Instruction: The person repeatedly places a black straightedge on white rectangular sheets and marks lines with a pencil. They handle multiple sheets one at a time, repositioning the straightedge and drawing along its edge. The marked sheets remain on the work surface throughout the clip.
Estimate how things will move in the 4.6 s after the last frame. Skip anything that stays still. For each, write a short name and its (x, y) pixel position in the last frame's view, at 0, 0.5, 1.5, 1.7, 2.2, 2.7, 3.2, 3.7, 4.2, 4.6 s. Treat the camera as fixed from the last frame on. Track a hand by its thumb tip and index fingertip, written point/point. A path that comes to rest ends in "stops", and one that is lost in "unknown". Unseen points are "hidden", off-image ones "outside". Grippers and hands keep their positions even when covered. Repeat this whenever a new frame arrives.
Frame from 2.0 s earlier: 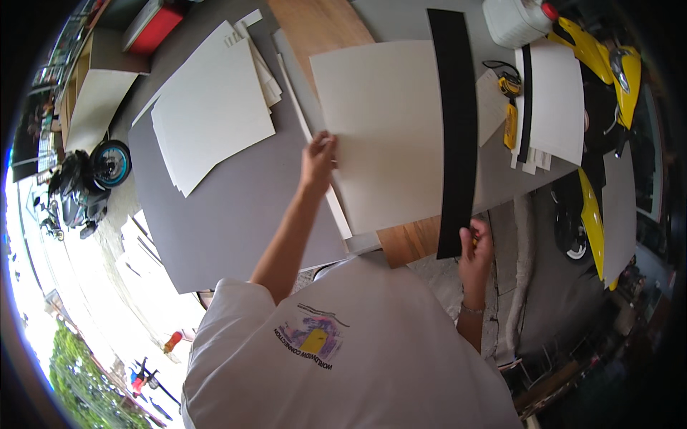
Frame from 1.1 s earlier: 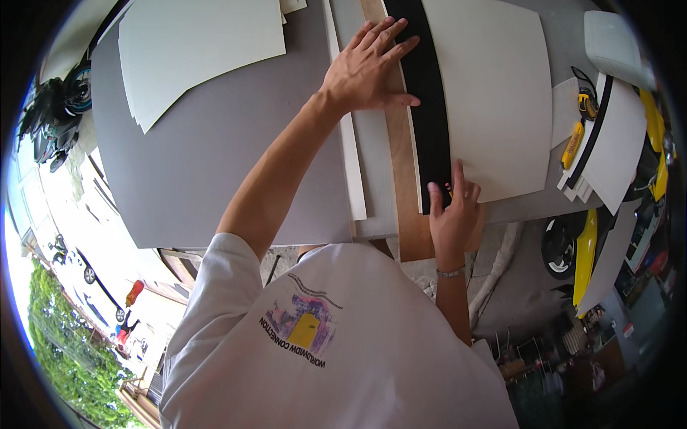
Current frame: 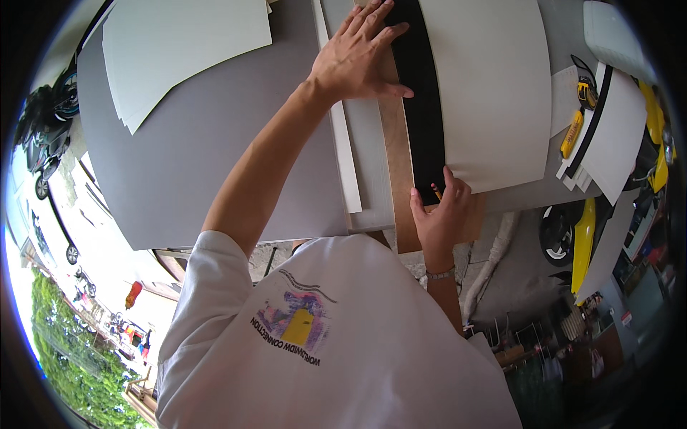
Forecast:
left hand: (409, 92)/(403, 22) (410, 93)/(404, 20) (404, 56)/outside (405, 61)/outside (405, 63)/outside (406, 60)/outside (423, 131)/(417, 57) unknown

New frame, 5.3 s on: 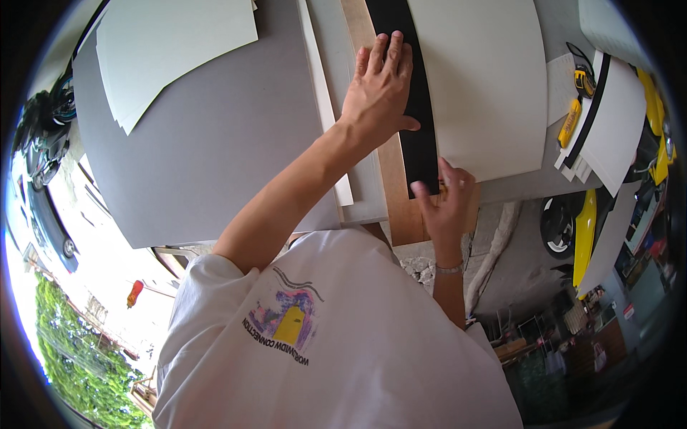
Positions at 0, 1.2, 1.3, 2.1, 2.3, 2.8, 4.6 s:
black straightedge: (411, 77) (404, 71) (404, 71) (522, 125) (596, 187) (573, 178) (414, 93)
white rectangular sheet: (474, 77) (474, 77) (474, 77) (474, 77) (457, 80) (451, 71) (491, 104)
yellow pencil: (443, 188) (450, 144) (443, 195) (535, 235) hidden hidden (427, 198)
left hand: (415, 123)/(407, 46) (410, 129)/(401, 48) (409, 128)/(401, 48) (421, 80)/(425, 41) (466, 13)/outside outside (404, 121)/(419, 65)
right hand: (427, 183)/(443, 163) (436, 137)/(439, 116) (441, 205)/(444, 191) (532, 226)/(530, 224) (546, 262)/(544, 255) (526, 261)/(526, 249) (400, 192)/(434, 174)

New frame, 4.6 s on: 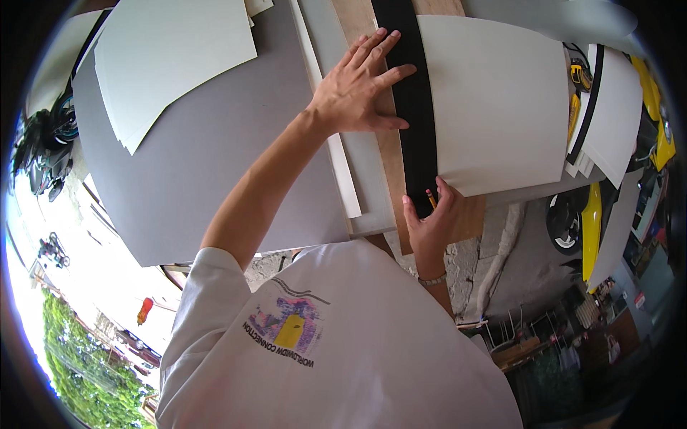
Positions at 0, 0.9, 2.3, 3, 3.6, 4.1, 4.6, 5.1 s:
black straightedge: (414, 97) (414, 93) (414, 92) (411, 93) (409, 93) (410, 93) (406, 91) (398, 92)
yellow pencil: (433, 201) (432, 196) (434, 196) (430, 197) (433, 191) (451, 33) (447, 123) (424, 205)
left hand: (406, 124)/(417, 68) (405, 121)/(416, 65) (406, 120)/(416, 65) (402, 118)/(415, 64) (413, 137)/(409, 66) (410, 136)/(407, 65) (409, 135)/(405, 64) (398, 130)/(389, 77)
right hand: (406, 195)/(439, 176) (408, 191)/(440, 172) (408, 193)/(439, 175) (406, 193)/(436, 176) (415, 189)/(433, 176) (452, 30)/(447, 22) (441, 123)/(441, 109) (410, 200)/(431, 190)

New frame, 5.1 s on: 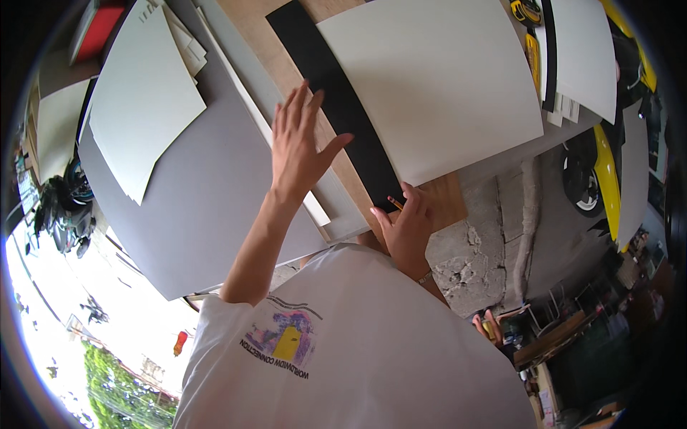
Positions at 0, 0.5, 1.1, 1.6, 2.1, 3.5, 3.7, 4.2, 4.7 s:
black straightedge: (341, 102) (511, 104) (532, 118) (359, 92) (347, 100) (345, 100) (352, 99) (344, 99) (346, 98)
white rectangular sheet: (429, 84) (429, 84) (375, 98) (405, 85) stops
yellow pencil: (397, 204) hidden hidden (424, 191) (403, 199) stops
left hand: (346, 138)/(319, 93) (396, 87)/(374, 34) (289, 32)/(289, 33) (319, 101)/(306, 97) (344, 112)/(334, 58) (338, 111)/(327, 60) unknown
right hand: (382, 201)/(400, 187) (508, 204)/(507, 192) (503, 227)/(496, 218) (403, 185)/(409, 165) (381, 206)/(407, 170) (378, 209)/(402, 181) stops

